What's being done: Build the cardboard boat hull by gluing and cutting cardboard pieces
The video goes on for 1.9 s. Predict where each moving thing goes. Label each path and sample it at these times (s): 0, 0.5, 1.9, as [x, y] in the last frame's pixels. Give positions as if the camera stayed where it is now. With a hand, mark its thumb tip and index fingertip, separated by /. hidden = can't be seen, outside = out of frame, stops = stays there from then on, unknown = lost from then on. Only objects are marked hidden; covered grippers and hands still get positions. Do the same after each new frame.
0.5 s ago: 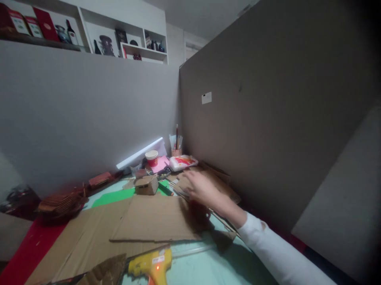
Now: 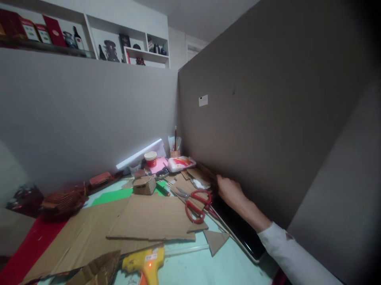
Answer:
cardboard strip with printed back: hidden [167, 241] outside
right hand: [212, 187]/[213, 181] [168, 216]/[181, 229] outside

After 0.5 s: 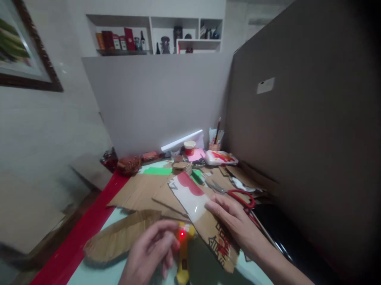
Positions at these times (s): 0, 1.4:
cardboard strip with printed back: [202, 219] [113, 239]
left hand: [175, 230]/[177, 229] [86, 240]/[85, 235]
right hand: [205, 199]/[216, 215] [150, 230]/[136, 222]

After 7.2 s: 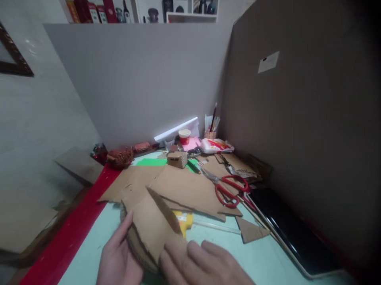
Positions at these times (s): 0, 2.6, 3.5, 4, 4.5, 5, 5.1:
cardboard strip with printed back: [155, 226] [169, 223] [162, 255] outside [195, 243] [184, 226] [188, 224]
cardboard boat hull: [140, 241] [150, 241] [165, 250] [195, 282] [204, 236] [197, 232] [200, 228]
left hand: [136, 214]/[141, 203] [149, 212]/[161, 205] [167, 221]/[165, 208] [186, 227]/[184, 208] [193, 258]/[172, 210] [163, 243]/[155, 231] [162, 245]/[154, 238]

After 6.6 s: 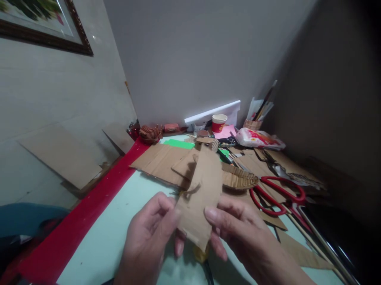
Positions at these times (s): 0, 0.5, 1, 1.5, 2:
cardboard strip with printed back: [201, 196] [201, 198] [197, 189] [190, 198] [192, 203]
left hand: [186, 204]/[176, 226] [189, 215]/[195, 228] [187, 214]/[187, 231] [186, 219]/[185, 247] [188, 224]/[187, 249]
right hand: [202, 205]/[202, 232] [206, 201]/[209, 231] [208, 218]/[210, 216] [204, 233]/[199, 238] [207, 226]/[205, 244]

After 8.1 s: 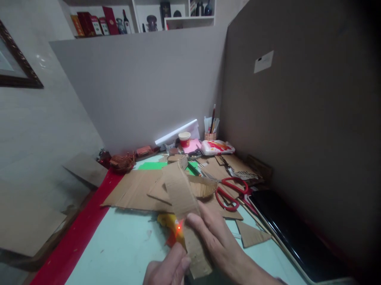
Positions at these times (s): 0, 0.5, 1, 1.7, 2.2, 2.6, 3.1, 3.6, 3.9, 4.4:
cardboard strip with printed back: [187, 218] [229, 182] [163, 244] [165, 241] [159, 250] [160, 250] [157, 246] [161, 246] [160, 247] [157, 251]
red-handled scissors: [227, 189] [227, 189] [227, 189] [225, 187] [227, 185] [241, 196] [177, 266] [175, 266] [173, 271] [170, 263]
right hand: [189, 210]/[179, 214] [231, 176]/[223, 180] [187, 232]/[194, 260] [227, 190]/[225, 191] [231, 190]/[227, 189] [233, 202]/[234, 180] outside/[170, 255] [166, 278]/[174, 267] [163, 281]/[169, 278] [161, 281]/[170, 271]

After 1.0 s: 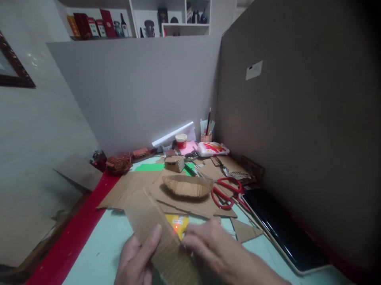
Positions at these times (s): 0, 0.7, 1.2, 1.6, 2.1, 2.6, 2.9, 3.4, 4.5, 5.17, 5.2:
cardboard strip with printed back: [162, 241] [164, 238] [158, 247] [158, 247] [156, 244] [159, 244] [159, 245] [156, 249] [156, 270] [149, 283] [149, 284]
red-handled scissors: [223, 189] [220, 186] [222, 184] [234, 193] [176, 260] [174, 260] [172, 264] [169, 257] [183, 271] [206, 267] [207, 266]
left hand: [164, 227]/[160, 214] [164, 220]/[166, 214] [151, 215]/[157, 216] [148, 211]/[148, 200] [148, 214]/[142, 202] [151, 217]/[150, 201] [151, 216]/[151, 202] [150, 216]/[149, 205] [153, 225]/[155, 209] [162, 240]/[165, 233] [163, 242]/[166, 235]
right hand: [185, 229]/[192, 256] [222, 190]/[220, 190] [226, 190]/[223, 189] [228, 199]/[228, 179] [172, 284]/[168, 252] [165, 273]/[172, 263] [162, 276]/[168, 273] [160, 276]/[168, 267] [170, 282]/[181, 280] [200, 280]/[196, 260] [203, 282]/[197, 257]

